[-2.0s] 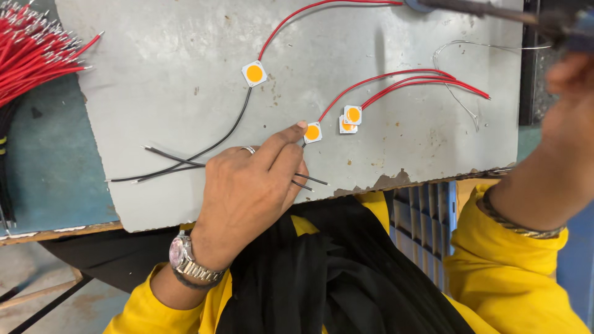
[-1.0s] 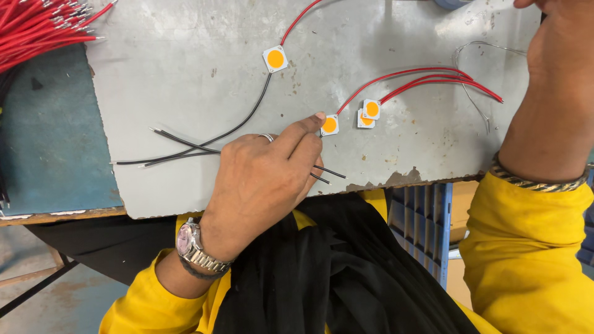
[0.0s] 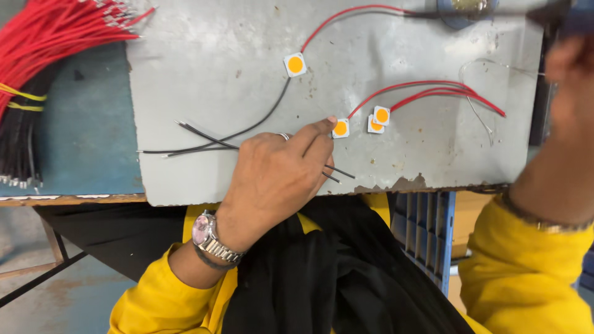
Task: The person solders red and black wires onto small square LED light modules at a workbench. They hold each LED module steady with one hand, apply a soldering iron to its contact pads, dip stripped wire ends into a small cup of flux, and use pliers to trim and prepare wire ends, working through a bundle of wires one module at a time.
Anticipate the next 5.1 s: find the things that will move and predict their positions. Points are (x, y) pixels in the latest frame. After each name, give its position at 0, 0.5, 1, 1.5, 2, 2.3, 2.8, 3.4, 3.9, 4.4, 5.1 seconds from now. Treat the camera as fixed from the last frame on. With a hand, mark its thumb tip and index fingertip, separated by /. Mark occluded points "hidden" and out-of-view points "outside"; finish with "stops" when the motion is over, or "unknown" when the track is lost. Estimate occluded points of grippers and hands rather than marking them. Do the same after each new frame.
blue soldering iron: (555, 17) (464, 149) (446, 153) (459, 152) (483, 112) (436, 109) (407, 116) (394, 120) (391, 122) (513, 168) (446, 175)
square LED module with wires: (295, 64) (295, 64) (295, 64) (295, 64) (295, 64) (291, 61) (286, 54) stops
square LED module with wires: (341, 128) (338, 129) (339, 128) (339, 129) (338, 107) (325, 87) stops
square LED module with wires: (375, 126) (375, 126) (375, 126) (375, 126) (375, 126) (375, 126) (363, 133) (356, 139) (355, 139) (352, 139) (351, 135)
square LED module with wires: (381, 115) (381, 115) (381, 115) (381, 115) (381, 115) (381, 115) (373, 118) (369, 116) stops
small bunch of black wires: (238, 148) (241, 150) (241, 150) (241, 150) (224, 149) (218, 153) (226, 162) (246, 153) (245, 141) (244, 136) (244, 135)
left hand: (326, 155)/(317, 148) (324, 157)/(312, 154) (322, 156)/(313, 153) (322, 156)/(313, 153) (316, 138)/(314, 116) (310, 127)/(310, 117) (317, 133)/(314, 126) (333, 158)/(325, 158) (332, 157)/(336, 141) (327, 149)/(339, 133) (327, 152)/(323, 144)
right hand: (564, 39)/(554, 54) (492, 142)/(486, 144) (469, 144)/(468, 144) (491, 149)/(489, 150) (499, 148)/(501, 120) (412, 146)/(430, 127) (386, 150)/(402, 139) (378, 152)/(388, 138) (378, 154)/(389, 136) (540, 191)/(544, 156) (460, 172)/(464, 164)

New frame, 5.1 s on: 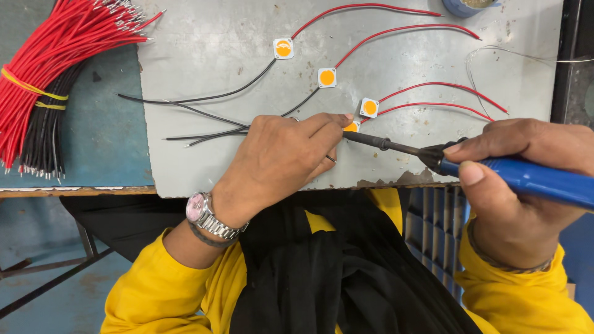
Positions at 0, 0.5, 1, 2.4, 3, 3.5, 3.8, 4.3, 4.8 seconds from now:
blue soldering iron: (447, 164) (460, 171) (444, 164) (457, 163) (486, 107) (426, 58) (404, 80) (443, 81) (433, 107)
square LED module with wires: (327, 78) (327, 78) (327, 78) (327, 78) (327, 78) (325, 73) (322, 67) (317, 58) (311, 48)
square LED module with wires: (351, 127) (350, 129) (351, 127) (353, 125) (348, 128) (345, 106) (336, 72) (329, 66) (329, 66)
square LED module with wires: (369, 108) (369, 108) (369, 108) (369, 108) (369, 108) (374, 97) (348, 124) (335, 139) (342, 135)
small bunch of black wires: (246, 130) (247, 130) (246, 130) (248, 129) (245, 131) (234, 131) (225, 148) (236, 132) (247, 135)
left hand: (328, 145)/(324, 137) (328, 143)/(322, 139) (330, 150)/(327, 137) (330, 150)/(329, 134) (327, 153)/(323, 142) (326, 114)/(319, 105) (309, 71)/(304, 69) (331, 115)/(321, 111) (329, 147)/(326, 138)
right hand: (460, 159)/(468, 153) (465, 164)/(471, 158) (458, 162)/(465, 152) (466, 158)/(470, 148) (500, 146)/(496, 117) (381, 99)/(415, 68) (360, 127)/(394, 103) (400, 112)/(438, 102) (420, 144)/(443, 114)

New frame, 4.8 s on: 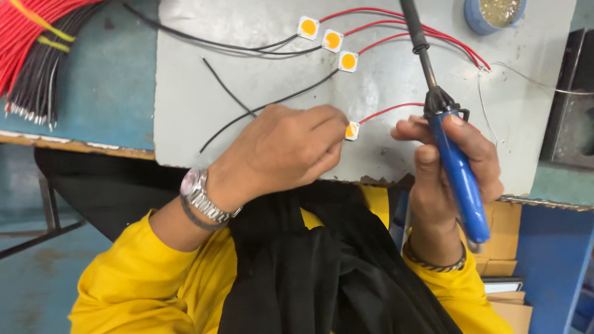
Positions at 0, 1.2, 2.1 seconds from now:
blue soldering iron: (443, 116) (458, 168) (456, 172)
left hand: (336, 141)/(335, 132) (321, 142)/(324, 137) (321, 142)/(322, 138)
right hand: (426, 150)/(450, 125) (481, 166)/(489, 169) (479, 171)/(485, 172)

